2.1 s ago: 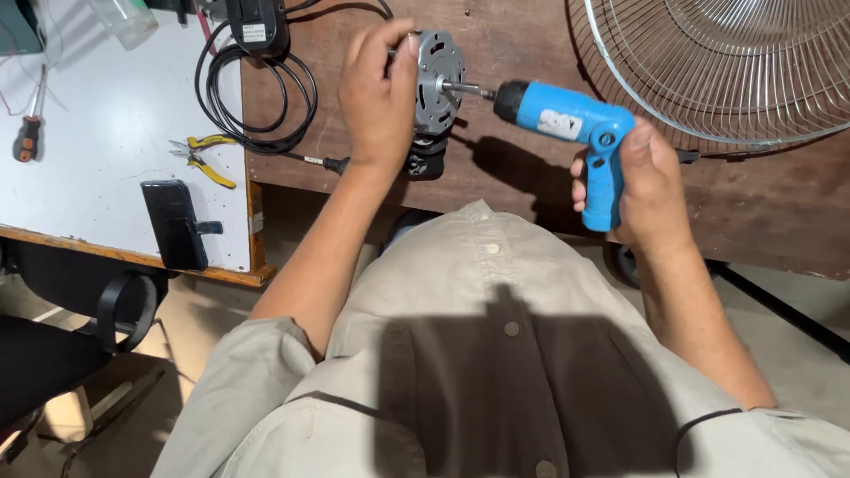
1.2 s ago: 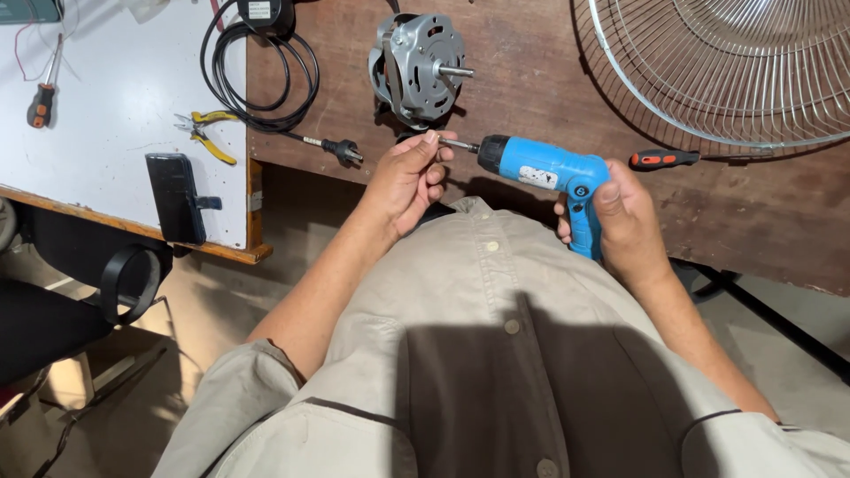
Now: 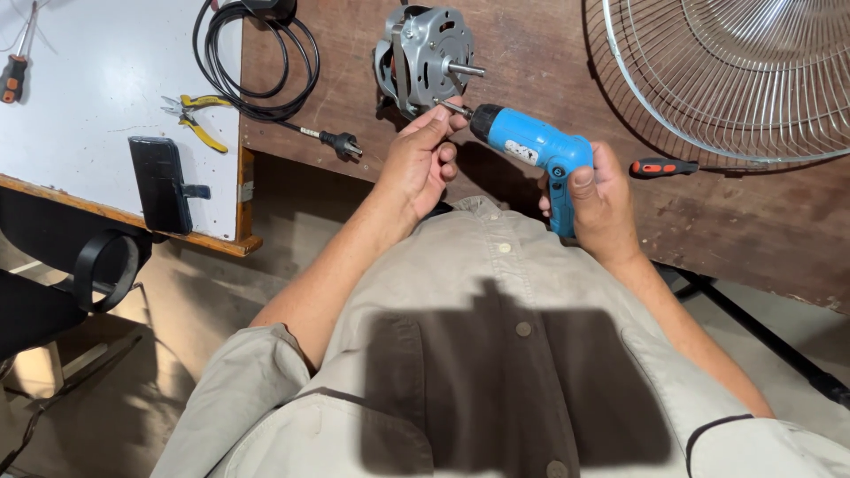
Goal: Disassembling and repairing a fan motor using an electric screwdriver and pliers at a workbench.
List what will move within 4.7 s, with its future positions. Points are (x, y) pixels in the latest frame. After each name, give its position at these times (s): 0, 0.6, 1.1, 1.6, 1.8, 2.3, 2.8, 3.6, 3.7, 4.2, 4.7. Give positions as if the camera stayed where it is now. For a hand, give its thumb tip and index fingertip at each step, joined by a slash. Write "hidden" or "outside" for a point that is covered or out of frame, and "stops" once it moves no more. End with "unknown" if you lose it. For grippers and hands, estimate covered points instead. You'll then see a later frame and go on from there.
blue electric screwdriver: (538, 143) (538, 140) (543, 129) (539, 129) (540, 128) (538, 130) (536, 146) (536, 142) (537, 142) (589, 132) (616, 180)
left hand: (445, 111)/(455, 100) (444, 111)/(456, 101) (430, 23)/outside (426, 24)/(434, 2) (426, 23)/(434, 4) (425, 25)/(433, 4) (435, 41)/(435, 7) outside outside (446, 116)/(447, 108) (477, 150)/(480, 146)
right hand: (578, 167)/(561, 164) (578, 158)/(561, 158) (589, 141)/(569, 142) (576, 141)/(561, 147) (576, 138)/(564, 147) (565, 147)/(566, 151) (556, 165)/(571, 153) (571, 161)/(566, 162) (571, 162)/(567, 162) (669, 153)/(615, 151) (693, 208)/(639, 189)

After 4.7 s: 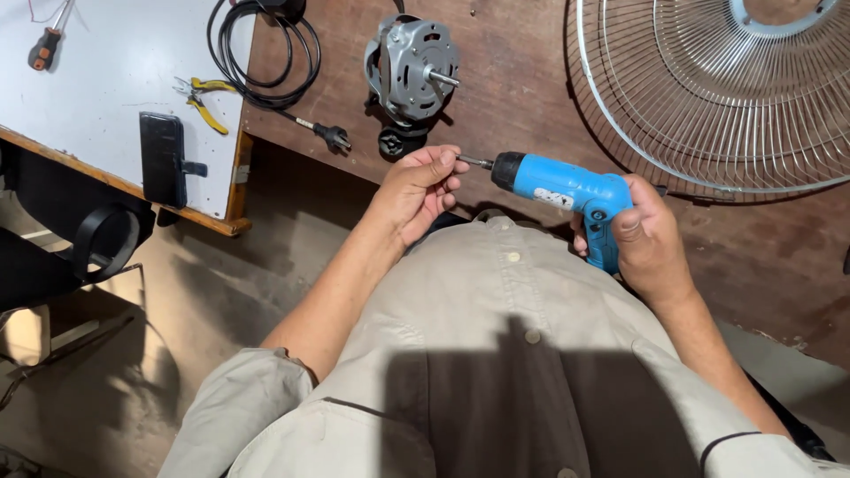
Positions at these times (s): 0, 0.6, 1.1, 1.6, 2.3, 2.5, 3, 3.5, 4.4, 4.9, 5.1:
blue electric screwdriver: (568, 186) (541, 145) (532, 137) (532, 137) (533, 133) (530, 131) (526, 133) (527, 125) (516, 129) (519, 125) (523, 126)
silver fan motor: (413, 69) (413, 69) (413, 69) (413, 69) (427, 72) (426, 70) (430, 60) (414, 66) stops
left hand: (452, 153)/(458, 151) (462, 110)/(471, 108) (466, 111)/(473, 111) (466, 112)/(473, 112) (422, 34)/(406, 3) (419, 35)/(407, 5) (437, 36)/(431, 17) (397, 31)/(398, 13) stops
right hand: (630, 214)/(593, 200) (556, 171)/(556, 160) (548, 159)/(547, 155) (546, 160)/(548, 157) (539, 157)/(556, 146) (532, 157)/(551, 146) (539, 154)/(540, 145) (534, 148)/(536, 138) (524, 150)/(526, 138) (525, 147)/(529, 138) (528, 141)/(540, 133)

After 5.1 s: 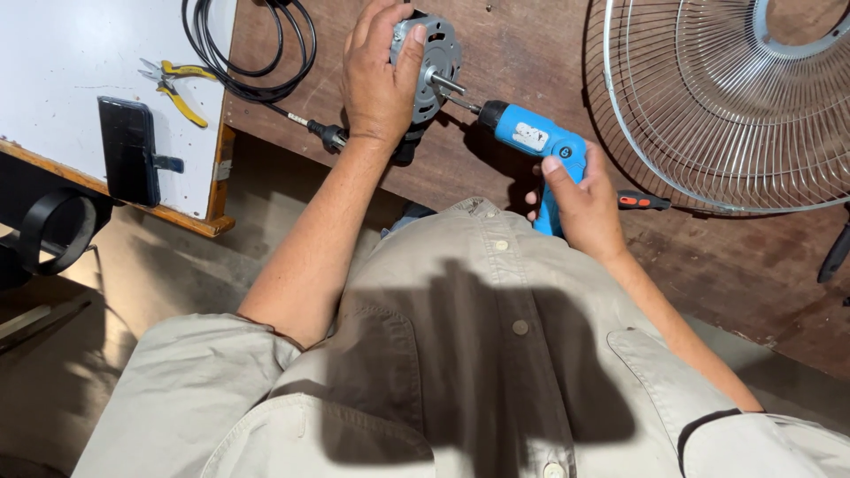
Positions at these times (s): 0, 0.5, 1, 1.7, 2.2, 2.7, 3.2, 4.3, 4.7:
right hand: (548, 157)/(557, 145) (557, 180)/(571, 133) (539, 180)/(557, 129) (546, 187)/(553, 151) (529, 172)/(547, 154) (533, 169)/(547, 156) (579, 157)/(549, 159) (562, 152)/(551, 156) (559, 149)/(554, 155)

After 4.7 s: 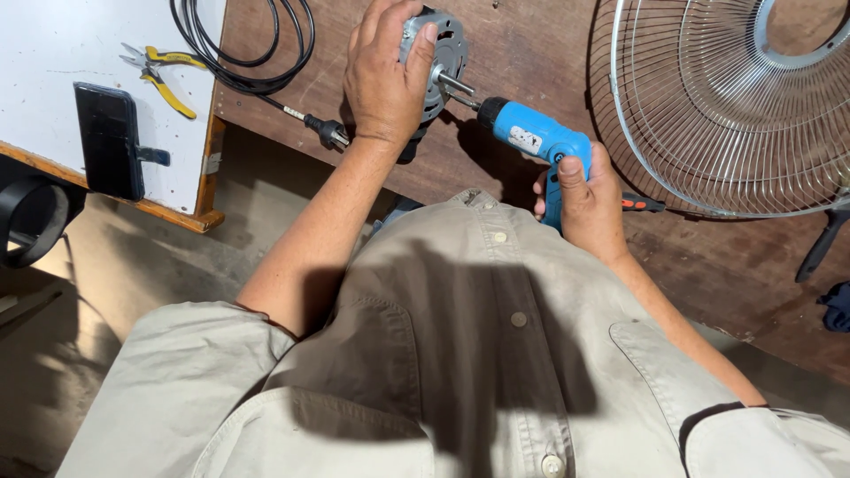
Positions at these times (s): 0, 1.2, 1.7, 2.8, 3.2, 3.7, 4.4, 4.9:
blue electric screwdriver: (542, 138) (585, 155) (629, 145) (616, 108) (569, 94) stops
silver fan motor: (434, 66) (449, 78) (449, 78) (449, 78) (436, 67) stops
left hand: (427, 31)/(418, 5) outside outside outside (431, 2)/(431, 12) (430, 2)/(430, 21) stops
right hand: (568, 154)/(559, 157) (627, 173)/(596, 175) (688, 191)/(641, 160) (676, 149)/(631, 113) (611, 119)/(585, 108) (591, 128)/(580, 115) (596, 105)/(581, 106) (600, 110)/(574, 106)

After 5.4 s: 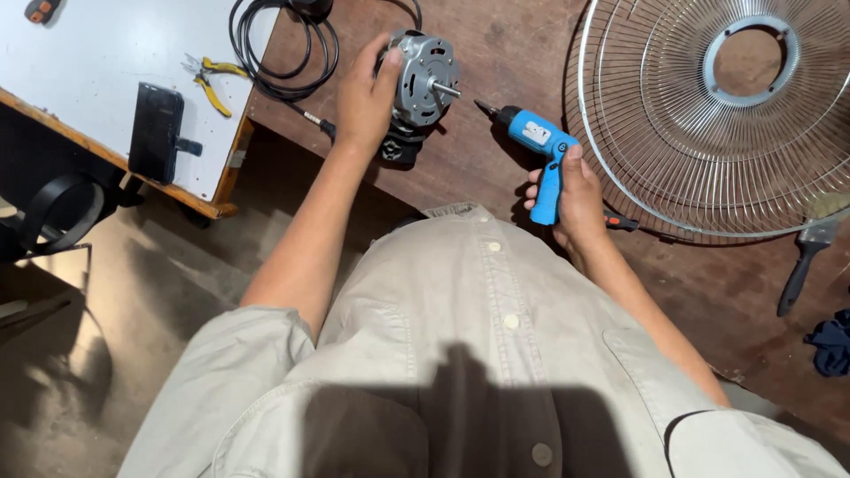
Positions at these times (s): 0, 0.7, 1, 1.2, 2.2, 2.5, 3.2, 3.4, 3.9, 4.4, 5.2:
silver fan motor: (420, 82) (407, 80) (409, 79) (412, 78) (435, 93) (428, 89) (427, 88) (429, 88) (429, 86) stops
left hand: (395, 52)/(390, 33) (377, 118)/(371, 96) (386, 123)/(378, 84) (400, 128)/(382, 58) (442, 136)/(406, 71) (434, 128)/(399, 81) (434, 124)/(400, 82) (436, 125)/(401, 77) (440, 124)/(401, 74) (452, 124)/(415, 60) (449, 119)/(416, 66)
right hand: (576, 145)/(552, 144) (495, 154)/(513, 126) (455, 98)/(461, 102) (461, 99)/(454, 126) (455, 128)/(442, 146) (451, 128)/(441, 150) (451, 130)/(441, 150) (451, 130)/(439, 147) (450, 129)/(438, 140) (451, 128)/(439, 139) (455, 134)/(445, 148)

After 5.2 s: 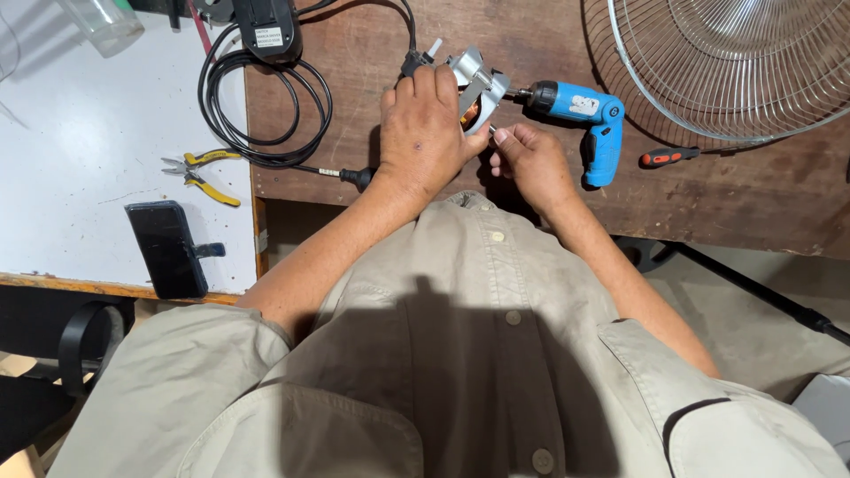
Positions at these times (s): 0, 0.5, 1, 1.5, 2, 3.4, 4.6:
blue electric screwdriver: (591, 108) (591, 108) (591, 108) (591, 108) (591, 108) (591, 108) (578, 95)
silver fan motor: (471, 93) (473, 97) (464, 105) (472, 103) (468, 105) (465, 129) (456, 156)
left hand: (491, 121)/(442, 80) (502, 149)/(444, 83) (411, 165)/(396, 134) (411, 160)/(405, 129) (397, 144)/(399, 116) (401, 153)/(385, 119) (497, 196)/(436, 122)
right hand: (498, 132)/(494, 151) (492, 138)/(504, 145) (510, 125)/(500, 142) (511, 134)/(512, 137) (507, 138)/(498, 151) (491, 208)/(488, 201) (589, 141)/(612, 83)

